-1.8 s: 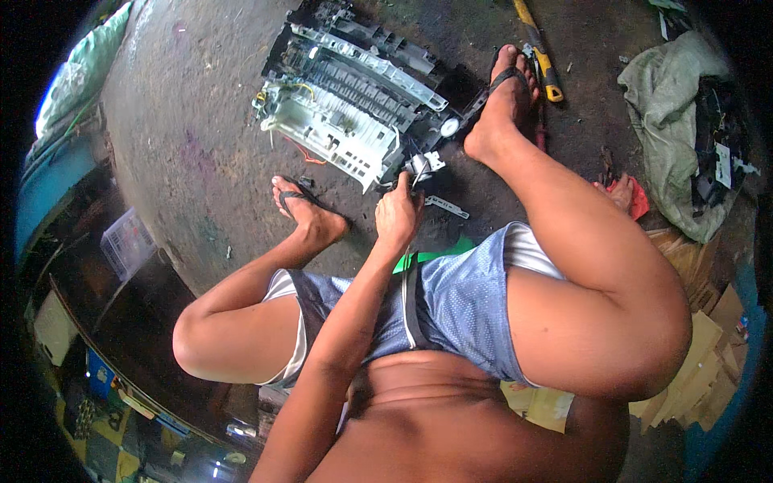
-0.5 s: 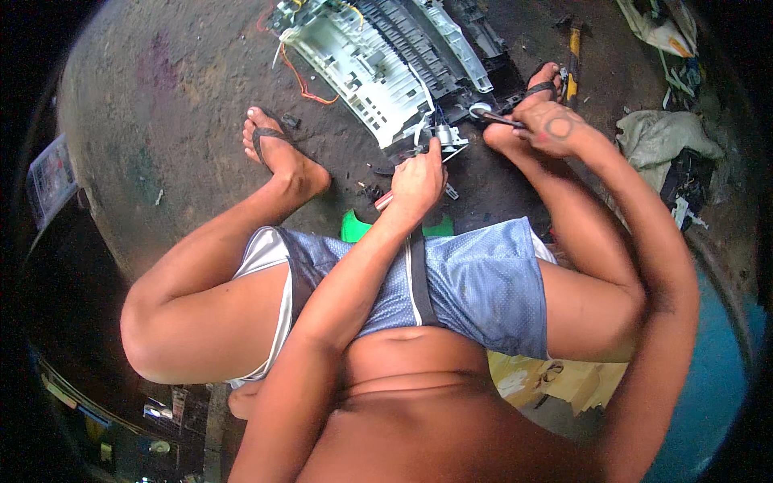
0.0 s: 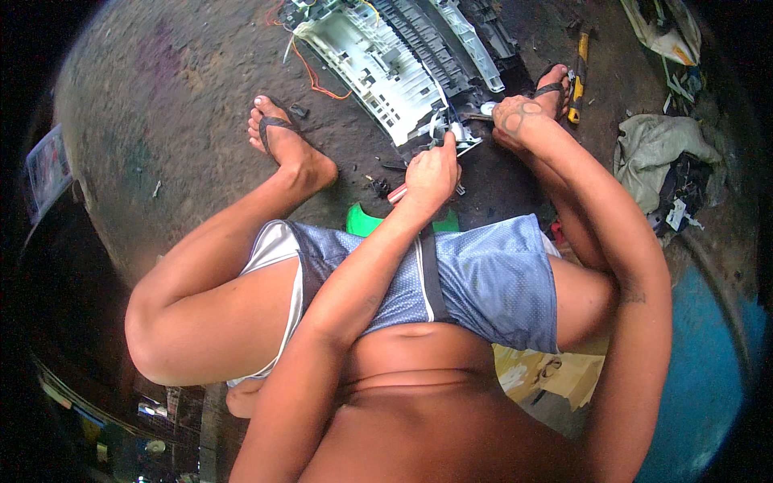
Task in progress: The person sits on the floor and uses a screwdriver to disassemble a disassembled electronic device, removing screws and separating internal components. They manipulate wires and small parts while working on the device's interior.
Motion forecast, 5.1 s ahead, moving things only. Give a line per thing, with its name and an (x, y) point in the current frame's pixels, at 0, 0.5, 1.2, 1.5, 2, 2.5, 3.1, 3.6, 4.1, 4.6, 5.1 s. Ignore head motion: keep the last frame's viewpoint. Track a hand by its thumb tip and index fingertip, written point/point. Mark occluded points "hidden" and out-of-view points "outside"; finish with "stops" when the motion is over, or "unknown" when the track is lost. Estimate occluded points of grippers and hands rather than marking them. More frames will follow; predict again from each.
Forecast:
small motor on metal bracket: (459, 135) (461, 135) (458, 134) (458, 135) (458, 136) (458, 135) (458, 135) (458, 137) (458, 138) (458, 137) (457, 151)
right hand: (505, 127)/(507, 124) (493, 127)/(504, 119) (497, 132)/(509, 125) (503, 129)/(512, 126) (507, 130)/(513, 127) (495, 106)/(517, 89) (492, 131)/(508, 115) (501, 137)/(498, 129) (494, 128)/(494, 120) (490, 124)/(495, 118) (485, 134)/(510, 128)

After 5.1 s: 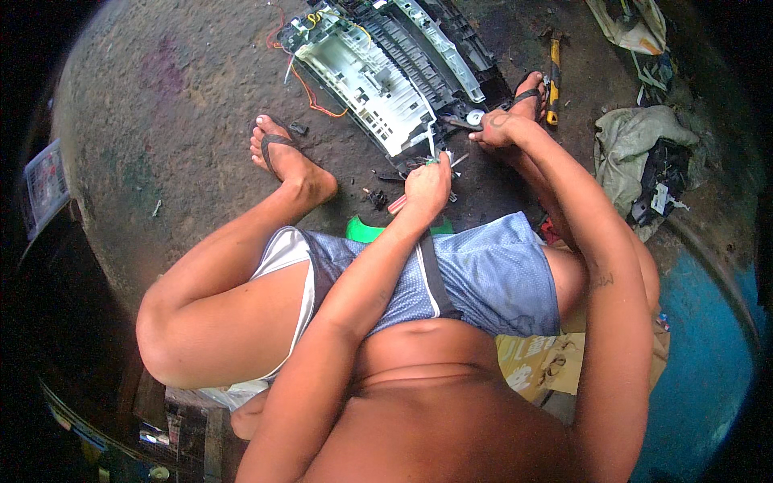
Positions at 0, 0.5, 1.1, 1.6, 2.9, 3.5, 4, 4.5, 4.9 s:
black and white printer chassis: (393, 78) (391, 58) stops
red-handled screwdriver: (401, 200) (380, 220) hidden hidden (138, 375) (555, 215) (591, 186) (479, 166) (425, 135)
dark metal pliers: (466, 126) (500, 98) (550, 88) (587, 83) hidden (578, 166) hidden hidden hidden
small motor on metal bracket: (444, 159) (367, 142) (73, 392) (143, 408) (88, 414) (580, 156) (604, 156) (558, 120) (575, 56)
left hand: (439, 168)/(437, 161) (359, 131)/(364, 170) (83, 380)/(88, 404) (145, 401)/(149, 403) (111, 438)/(82, 409) (567, 133)/(575, 132) (601, 136)/(604, 133) (501, 103)/(507, 118) (446, 70)/(450, 79)
right hand: (469, 142)/(491, 134) (515, 115)/(520, 110) (491, 105)/(501, 103) (495, 105)/(505, 102) (593, 145)/(590, 137) (580, 164)/(584, 151) (641, 187)/(649, 128) (567, 130)/(553, 113) (574, 48)/(568, 59)

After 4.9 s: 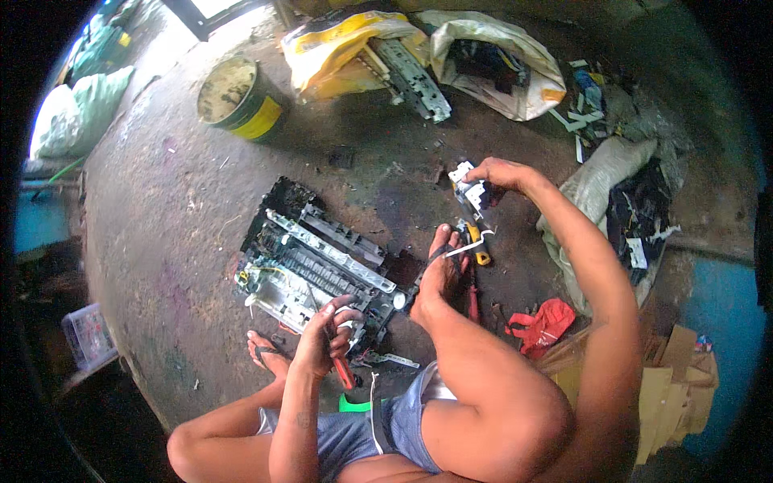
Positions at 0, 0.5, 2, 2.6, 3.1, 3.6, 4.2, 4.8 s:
black and white printer chassis: (316, 268) (316, 268) (333, 268) (336, 263) (332, 263) (328, 268) (326, 275) (308, 317)
red-handled screwdriver: (337, 356) (347, 344) (434, 353) (426, 371) stops
small motor on metal bracket: (471, 188) (400, 85) hidden hidden hidden hidden hidden hidden
left hand: (330, 307)/(349, 298) (336, 294)/(355, 289) (321, 319)/(305, 318) (325, 324)/(310, 321) (326, 324)/(309, 321) (298, 309)/(314, 315) (283, 311)/(296, 306) (238, 322)/(254, 315)
right hand: (465, 182)/(468, 194) (404, 70)/(411, 95) (443, 358)/(453, 346) (404, 342)/(410, 323) (396, 382)/(408, 363) (336, 339)/(354, 326) (311, 329)/(312, 316) (284, 355)/(295, 343)

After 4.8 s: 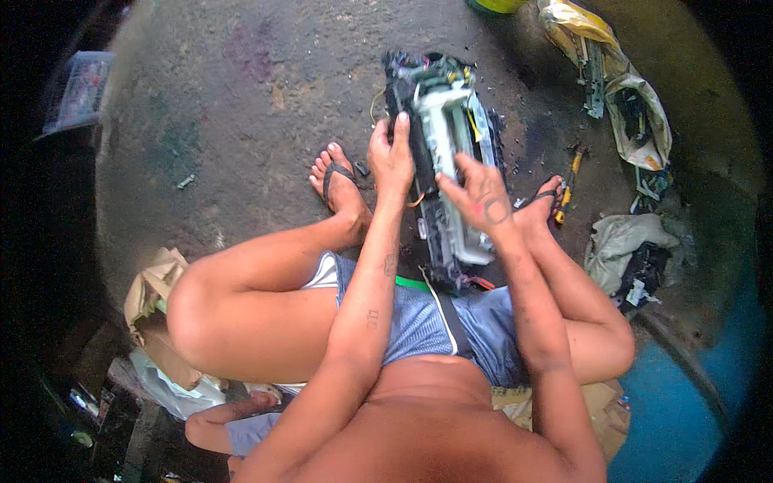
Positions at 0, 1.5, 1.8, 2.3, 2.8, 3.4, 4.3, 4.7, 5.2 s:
black and white printer chassis: (444, 163) (462, 101) (456, 80) (439, 127) (457, 81) (445, 84) (455, 113) (474, 111) (465, 125)
red-handled screwdriver: (481, 283) (481, 283) (481, 283) (481, 283) (469, 267) (523, 257) (464, 197) (455, 197) (460, 210)
left hand: (397, 116)/(399, 124) (370, 175)/(384, 155) (317, 103)/(366, 97) (379, 120)/(382, 77) (415, 73)/(405, 23) (415, 81)/(390, 40) (446, 48)/(418, 47) (479, 60)/(456, 66) (457, 63)/(424, 57)
right hand: (440, 177)/(456, 174) (451, 201)/(469, 185) (446, 193)/(455, 184) (529, 189)/(533, 189) (515, 201)/(523, 195) (557, 221)/(543, 218) (536, 197)/(524, 190) (535, 196)/(521, 191) (525, 213)/(519, 197)

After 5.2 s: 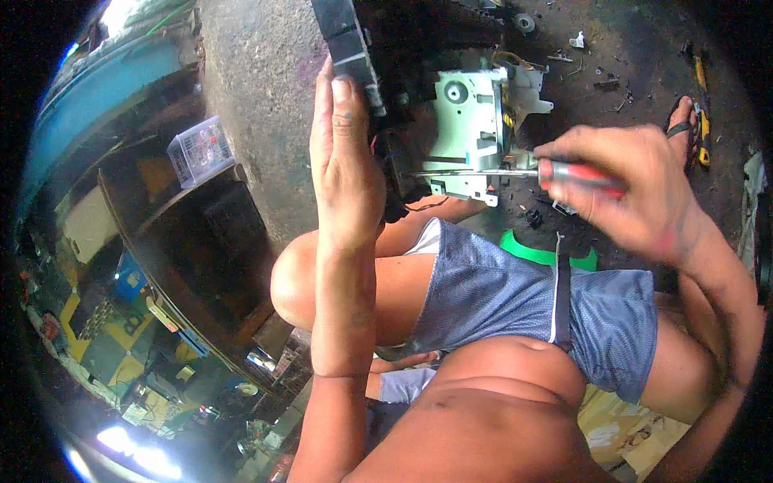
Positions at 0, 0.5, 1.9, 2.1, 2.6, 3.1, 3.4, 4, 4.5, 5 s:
black and white printer chassis: (429, 103) (423, 90) (445, 65) (439, 65) (425, 62) (407, 72) (411, 71) stops
red-handled screwdriver: (540, 174) (534, 186) (537, 162) (555, 167) (522, 167) (534, 161) (537, 148) (534, 149) (554, 146) (538, 122)
left hand: (323, 85)/(348, 64) (335, 76)/(348, 56) (363, 54)/(364, 33) (361, 45)/(371, 30) (322, 63)/(367, 49) (318, 59)/(358, 44) (320, 64)/(356, 48) (331, 69)/(354, 55) (324, 73)/(354, 60) (318, 72)/(359, 58)
right hand: (559, 190)/(550, 164) (553, 184)/(551, 207) (596, 203)/(588, 171) (604, 191)/(594, 154) (564, 206)/(562, 184) (592, 153)/(583, 108) (575, 172)/(592, 69) (593, 178)/(575, 135) (601, 184)/(594, 143) (582, 155)/(573, 128)

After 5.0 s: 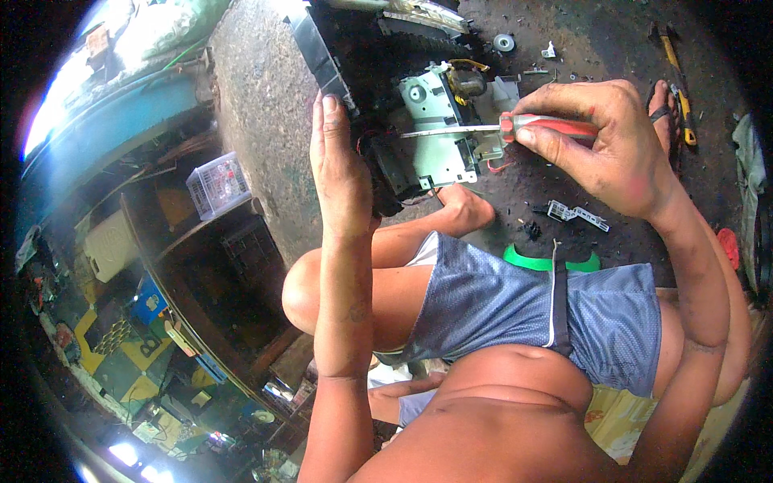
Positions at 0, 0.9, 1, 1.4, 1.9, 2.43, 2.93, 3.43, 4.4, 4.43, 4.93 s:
black and white printer chassis: (394, 99) (400, 100) (401, 104) (412, 111) (411, 99) (408, 98) (414, 95) (430, 96) (420, 101) (420, 101) (416, 93)
red-handled screwdriver: (502, 127) (505, 129) (504, 129) (509, 124) (502, 145) (512, 141) (518, 142) (508, 145) (539, 153) (540, 151) (540, 139)
left hand: (316, 105)/(351, 91) (310, 111)/(353, 88) (315, 108)/(353, 87) (329, 109)/(353, 85) (329, 103)/(364, 84) (329, 99)/(367, 81) (333, 97)/(371, 81) (377, 84)/(388, 51) (361, 90)/(400, 73) (360, 90)/(399, 73) (359, 86)/(383, 61)
right hand: (532, 143)/(524, 122) (526, 127)/(531, 132) (528, 138)/(532, 123) (540, 134)/(521, 97) (547, 165)/(513, 132) (544, 149)/(545, 144) (544, 157)/(529, 119) (546, 163)/(530, 139) (508, 153)/(511, 147) (505, 150)/(509, 144) (485, 141)/(489, 133)

